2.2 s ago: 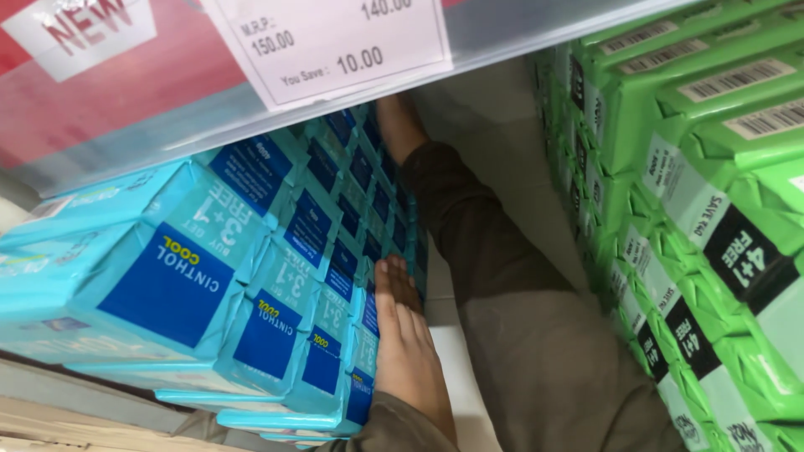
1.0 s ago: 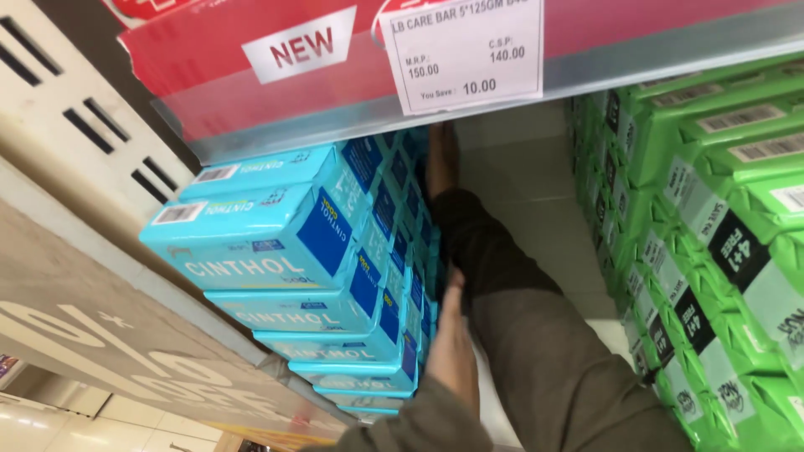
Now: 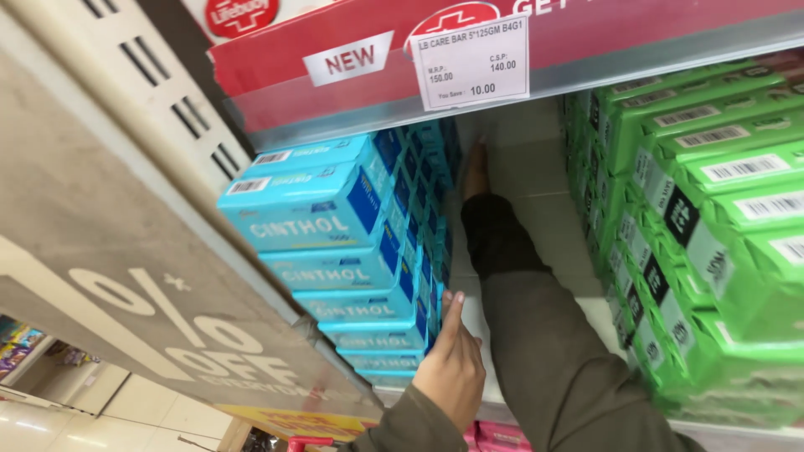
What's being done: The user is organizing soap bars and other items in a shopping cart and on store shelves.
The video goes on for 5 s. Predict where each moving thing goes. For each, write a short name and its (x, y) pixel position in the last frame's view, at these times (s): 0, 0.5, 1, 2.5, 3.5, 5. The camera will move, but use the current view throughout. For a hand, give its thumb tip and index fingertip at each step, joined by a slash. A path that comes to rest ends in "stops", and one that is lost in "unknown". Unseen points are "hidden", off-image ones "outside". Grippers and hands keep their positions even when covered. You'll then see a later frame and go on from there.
left hand: (479, 345)/(446, 316) (469, 350)/(454, 315) (475, 347)/(462, 309) outside outside outside
right hand: (482, 142)/(479, 137) (467, 173)/(444, 176) (453, 184)/(454, 170) outside/(474, 448) outside outside

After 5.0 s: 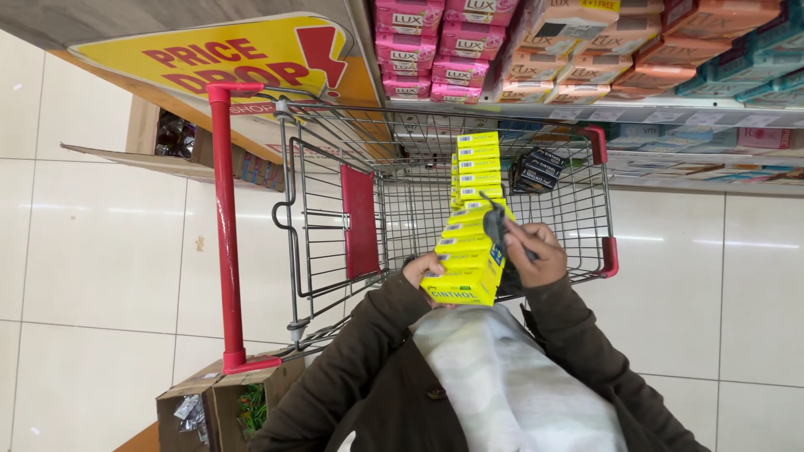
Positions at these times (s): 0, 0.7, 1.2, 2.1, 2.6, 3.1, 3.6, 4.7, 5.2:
dark grey plaid cloth: (505, 245) (525, 266) (572, 231) outside outside outside outside outside outside
yellow Cinthol soap multipack: (467, 257) (498, 204) (547, 188) stops
left hand: (437, 266)/(474, 256) (491, 217)/(466, 195) (533, 268)/(541, 256) outside outside outside outside outside outside
right hand: (507, 241)/(507, 221) (559, 238)/(562, 219) (607, 220)/(582, 210) outside outside outside outside outside outside

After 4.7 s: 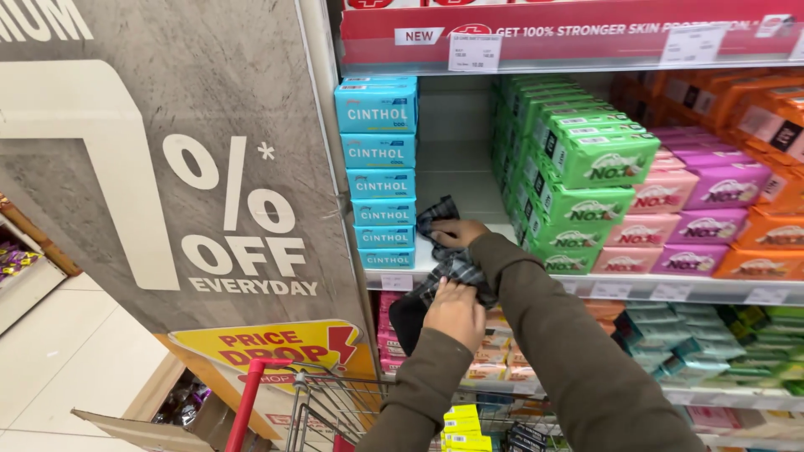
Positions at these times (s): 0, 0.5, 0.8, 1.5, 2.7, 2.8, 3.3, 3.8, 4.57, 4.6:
dark grey plaid cloth: (450, 266) (477, 263) (476, 271) (466, 209) (441, 181) (443, 177) (457, 231) (477, 281) outside outside
left hand: (475, 301)/(475, 290) (467, 258)/(463, 248) (461, 233)/(461, 210) (450, 199)/(438, 187) (415, 207)/(399, 194) (423, 197)/(407, 184) (454, 232)/(440, 218) (458, 273)/(457, 255) outside/(461, 438) outside/(465, 450)
right hand: (434, 235)/(431, 224) (488, 233)/(490, 224) (480, 210)/(499, 192) (474, 200)/(477, 192) (441, 198)/(432, 194) (442, 198)/(434, 192) (443, 226)/(428, 213) (471, 260)/(455, 244) (607, 439)/(604, 418) (612, 450)/(608, 431)

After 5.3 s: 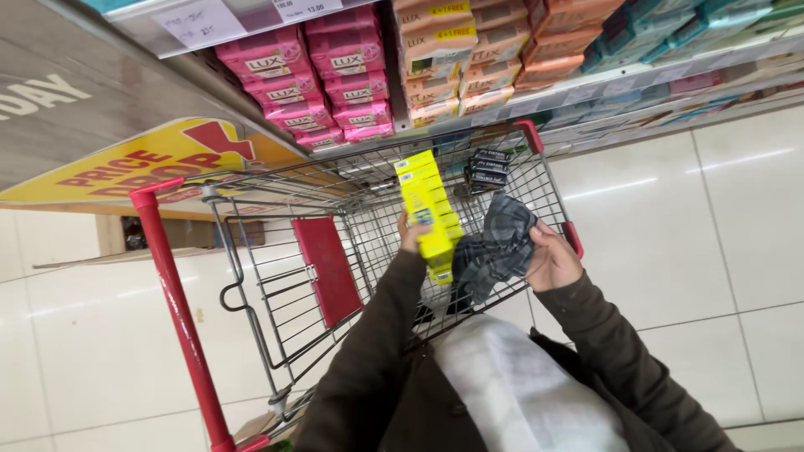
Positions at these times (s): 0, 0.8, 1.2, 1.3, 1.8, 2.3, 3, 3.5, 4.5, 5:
dark grey plaid cloth: (492, 251) (418, 272) (418, 286) (429, 278) (420, 280) (458, 292) (455, 270) (414, 296) (418, 224) (429, 219)
yellow Cinthol soap multipack: (430, 216) (392, 250) (425, 306) (422, 300) (385, 249) (419, 277) (397, 272) (394, 291) (414, 275) (425, 269)
left hand: (429, 229)/(417, 207) (366, 260)/(401, 237) (413, 300)/(428, 277) (417, 306)/(429, 281) (371, 250)/(385, 221) (405, 271)/(402, 247) (365, 269)/(401, 247) (355, 260)/(399, 249) (367, 248)/(406, 236) (380, 252)/(430, 243)
right hand: (534, 232)/(512, 214) (402, 322)/(373, 284) (397, 254)/(397, 241) (412, 241)/(414, 239) (423, 272)/(412, 239) (443, 239)/(414, 244) (471, 270)/(471, 254) (432, 293)/(431, 275) (425, 217)/(431, 208) (438, 244)/(428, 219)

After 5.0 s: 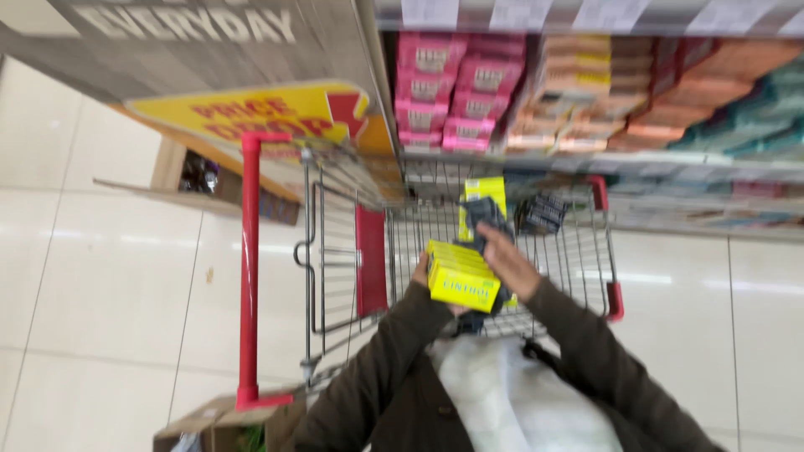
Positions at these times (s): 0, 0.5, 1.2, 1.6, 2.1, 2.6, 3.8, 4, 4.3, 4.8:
dark grey plaid cloth: (487, 229) (499, 281) (499, 281) (499, 281) (485, 265) (508, 291) (526, 268) (547, 268) (505, 266) (512, 239)
yellow Cinthol soap multipack: (462, 276) (539, 112) outside outside hidden hidden hidden hidden hidden hidden
yellow Cinthol soap multipack: hidden hidden hidden hidden hidden hidden (495, 279) (486, 277) (465, 256) (472, 266)
left hand: (422, 250)/(471, 254) (467, 76)/(455, 67) outside (500, 21)/outside (457, 248)/(459, 218) (462, 285)/(455, 279) (498, 287)/(487, 291) (482, 270)/(492, 284) (466, 257)/(490, 255) (469, 287)/(474, 257)
right hand: (486, 255)/(480, 231) (521, 214)/(555, 133) outside outside (484, 249)/(498, 216) (553, 294)/(548, 281) (529, 276)/(531, 276) (567, 269)/(560, 257) (474, 313)/(473, 296) (522, 272)/(501, 254)

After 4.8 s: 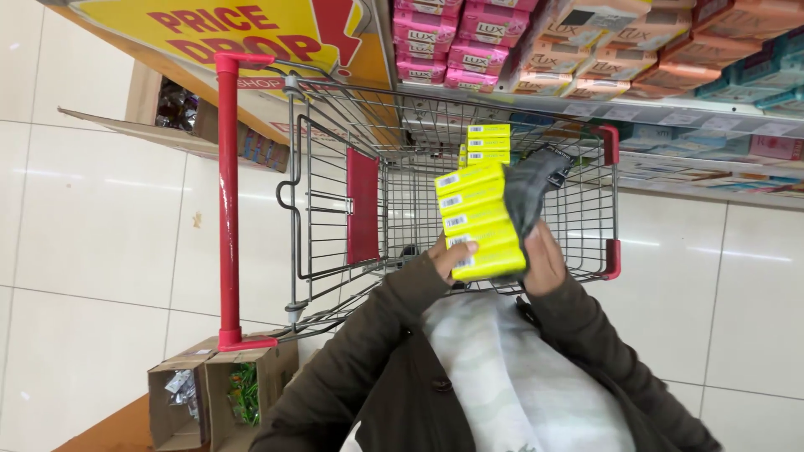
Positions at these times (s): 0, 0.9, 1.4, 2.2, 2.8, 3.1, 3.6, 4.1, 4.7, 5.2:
dark grey plaid cloth: (530, 191) (507, 189) (496, 175) (473, 256) (485, 254) (456, 241) (450, 254) (465, 252) (505, 254) (528, 242)
yellow Cinthol soap multipack: (479, 223) (460, 238) (452, 263) (433, 228) (440, 237) (432, 227) (408, 246) (440, 287) (468, 248) (476, 241)
left hand: (474, 246)/(480, 214) (434, 215)/(478, 205) (442, 240)/(467, 233) (420, 222)/(447, 206) (425, 217)/(448, 215) (439, 235)/(458, 223) (397, 212)/(437, 203) (428, 228)/(459, 227) (469, 212)/(488, 227) (478, 213)/(495, 225)
right hand: (536, 230)/(512, 210) (476, 243)/(483, 201) (463, 249)/(462, 204) (476, 252)/(480, 223) (471, 257)/(469, 222) (463, 248)/(455, 217) (448, 289)/(436, 238) (456, 229)/(447, 200) (509, 226)/(515, 224) (476, 274)/(507, 210)

